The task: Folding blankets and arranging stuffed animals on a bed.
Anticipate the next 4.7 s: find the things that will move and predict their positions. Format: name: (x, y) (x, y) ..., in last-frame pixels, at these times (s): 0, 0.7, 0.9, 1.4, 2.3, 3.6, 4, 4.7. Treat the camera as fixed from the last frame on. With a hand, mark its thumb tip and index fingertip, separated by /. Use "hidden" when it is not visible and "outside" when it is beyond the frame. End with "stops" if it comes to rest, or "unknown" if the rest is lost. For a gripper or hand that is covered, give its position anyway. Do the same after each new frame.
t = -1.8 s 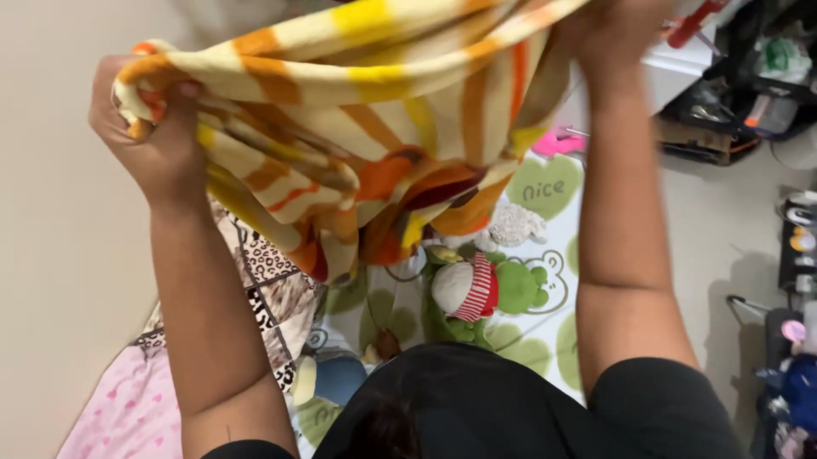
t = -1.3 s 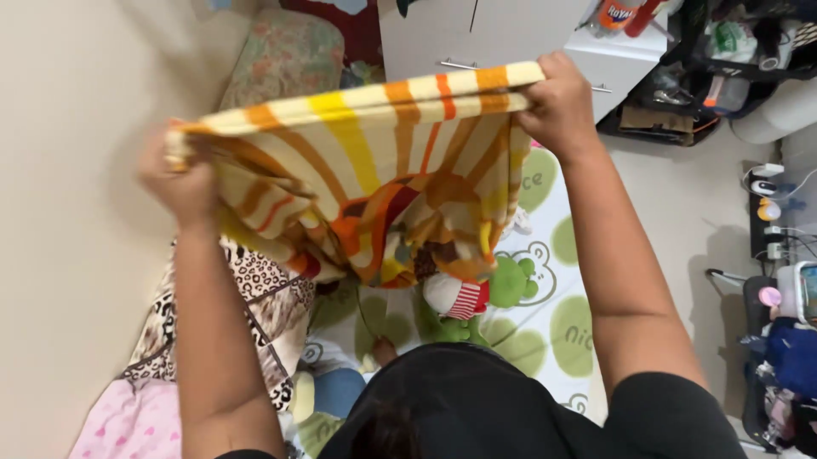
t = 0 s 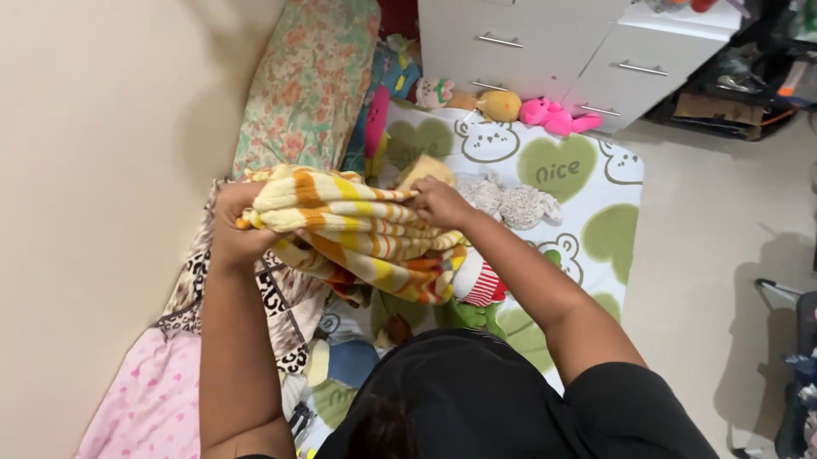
yellow and orange striped and checked blanket: (357, 232) (344, 232) (344, 235) (325, 219) (332, 235) (316, 224) (342, 232) (341, 190)
left hand: (293, 223)/(295, 207) (277, 229)/(285, 216) (272, 231)/(276, 218) (223, 199)/(227, 175) (266, 237)/(274, 218) (237, 203)/(237, 180) (289, 224)/(296, 204) (217, 136)/(206, 121)
right hand: (418, 202)/(409, 200) (392, 228)/(385, 221) (415, 243)/(405, 224) (431, 217)/(415, 205) (374, 236)/(369, 227) (414, 195)/(405, 197) (368, 224)/(379, 202) (472, 155)/(474, 144)

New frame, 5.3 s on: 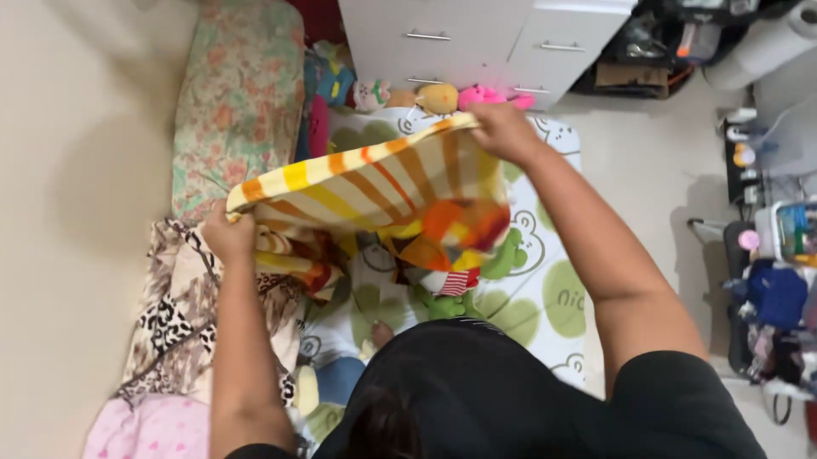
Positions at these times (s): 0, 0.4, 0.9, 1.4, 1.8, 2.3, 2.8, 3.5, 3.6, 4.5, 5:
yellow and orange striped and checked blanket: (377, 198) (405, 227) (366, 206) (340, 229) (342, 228) (348, 224) (346, 217) (390, 153) (403, 171) (421, 195) (420, 213)
left hand: (255, 207)/(236, 194) (373, 184)/(371, 160) (274, 169)/(286, 152) (258, 188)/(266, 176) (245, 192)/(249, 181) (242, 188)/(243, 175) (226, 180)/(242, 165) (198, 161)/(197, 157) (221, 159)/(217, 158) (376, 162)/(378, 148) (393, 186)/(389, 173)
right hand: (472, 129)/(468, 118) (387, 186)/(386, 158) (407, 236)/(401, 235) (384, 199)/(377, 190) (402, 204)/(395, 207) (431, 230)/(426, 220) (406, 213)/(390, 210) (527, 88)/(533, 72) (529, 116)/(531, 99) (456, 173)/(449, 138) (405, 209)/(395, 176)

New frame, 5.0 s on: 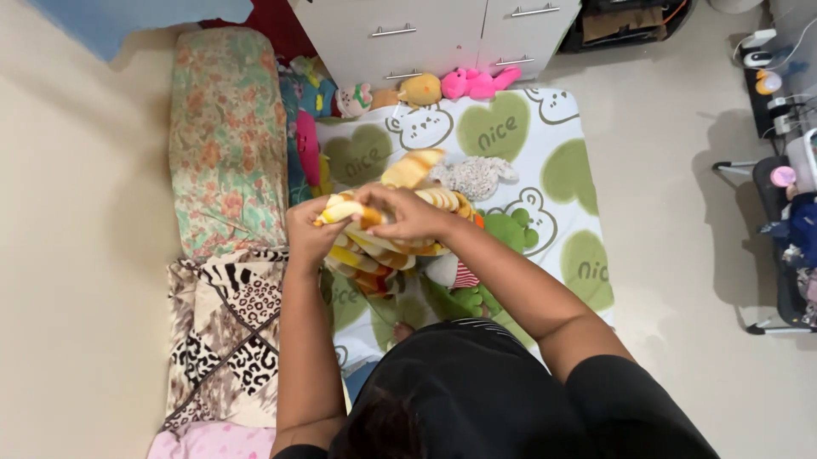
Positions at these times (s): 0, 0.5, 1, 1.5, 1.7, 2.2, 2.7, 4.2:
yellow and orange striped and checked blanket: (389, 236) (384, 236) (381, 255) (368, 252) (344, 225) (386, 239) (388, 217) (253, 222)
left hand: (357, 214)/(350, 201) (330, 258)/(321, 248) (331, 307)/(324, 292) (281, 290)/(277, 281) (257, 242)/(236, 240) (341, 218)/(340, 206) (291, 212)/(266, 213) (43, 243)/(20, 217)
right hand: (371, 237)/(354, 205) (452, 238)/(450, 223) (388, 217)/(378, 217) (409, 189)/(405, 180) (413, 150)/(412, 144) (407, 194)/(397, 182) (456, 83)/(461, 79) (357, 165)/(360, 147)

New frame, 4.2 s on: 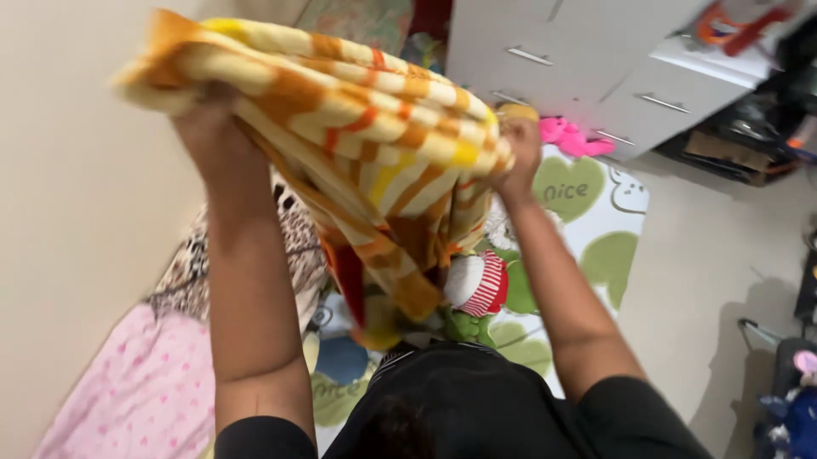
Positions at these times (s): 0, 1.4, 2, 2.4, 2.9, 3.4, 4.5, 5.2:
yellow and orange striped and checked blanket: (364, 159) (320, 218) (393, 202) (411, 195) (423, 170) (435, 223) (381, 178) (394, 155)
left hand: (221, 87)/(212, 56) (178, 155)/(191, 133) (292, 164)/(279, 144) (408, 139)/(401, 121) (373, 58)/(358, 58) (420, 228)/(409, 202) (144, 158)/(129, 144) (40, 92)/(99, 50)
right hand: (460, 156)/(472, 141) (424, 230)/(419, 214) (477, 157)/(468, 143) (432, 204)/(463, 163) (493, 216)/(484, 218) (429, 205)/(414, 207) unknown

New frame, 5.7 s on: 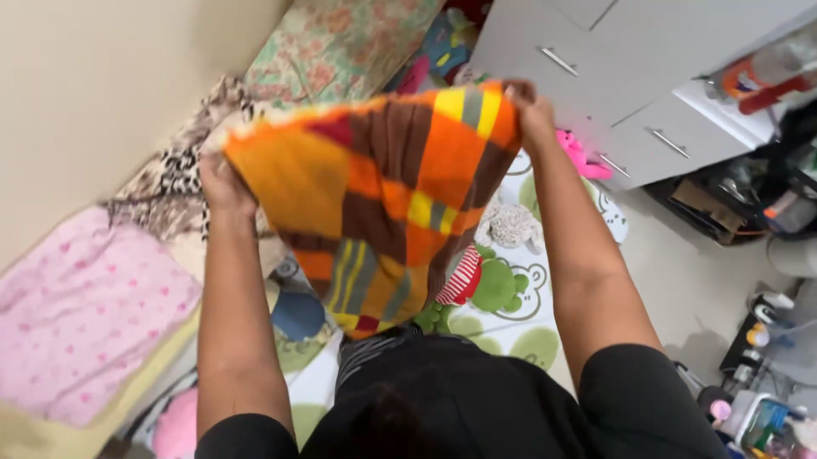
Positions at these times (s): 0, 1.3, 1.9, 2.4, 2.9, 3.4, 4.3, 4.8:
yellow and orange striped and checked blanket: (377, 198) (312, 61) (329, 51) (303, 47) (289, 21) stops
green frog plush in red dress: (470, 278) (470, 278) (470, 278) (470, 278) (432, 273) (428, 294) (461, 179) (439, 76)
left hand: (219, 146)/(258, 129) (180, 103)/(168, 109) (297, 121)/(259, 93) (303, 122)/(284, 94) (430, 228)/(434, 215) (434, 276)/(435, 253) (440, 239)/(442, 228) (320, 104)/(272, 19)
right hand: (512, 91)/(511, 85) outside (311, 41)/(316, 5) (362, 109)/(371, 82) (488, 259)/(494, 255) (489, 267)/(491, 282) (495, 178)/(489, 173) (477, 74)/(456, 63)

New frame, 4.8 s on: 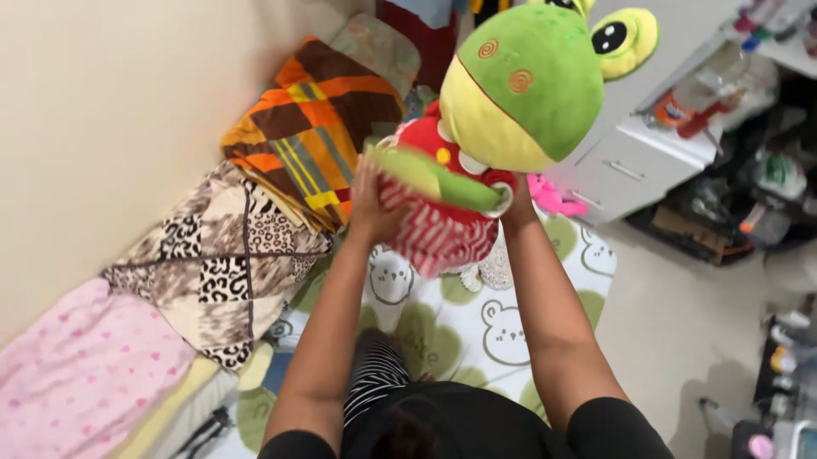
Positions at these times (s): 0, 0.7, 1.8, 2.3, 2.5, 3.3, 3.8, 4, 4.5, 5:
green frog plush in red dress: (472, 159) (242, 165) (253, 197) (253, 197) (253, 197) (230, 234) (260, 237) (258, 235) (192, 217) (214, 232)
fluffy white bunny plush: (488, 268) (488, 268) (488, 268) (445, 253) (448, 250) (246, 125) (260, 152) (268, 156) (280, 150) (234, 157)
left hand: (404, 193)/(375, 148) (283, 191)/(236, 194) (386, 208)/(388, 189) (427, 250)/(426, 240) (436, 240)/(434, 226) (252, 222)/(207, 246) (230, 218)/(199, 243) (230, 216)/(197, 232) (188, 203)/(138, 230) (178, 216)/(138, 235)
right hand: (501, 158)/(482, 149) (264, 131)/(260, 118) (410, 218)/(414, 195) (453, 258)/(463, 245) (450, 242)/(455, 240) (283, 145)/(272, 106) (274, 115)/(253, 92) (260, 106)/(229, 93) (243, 79)/(249, 78) (245, 139)/(244, 126)

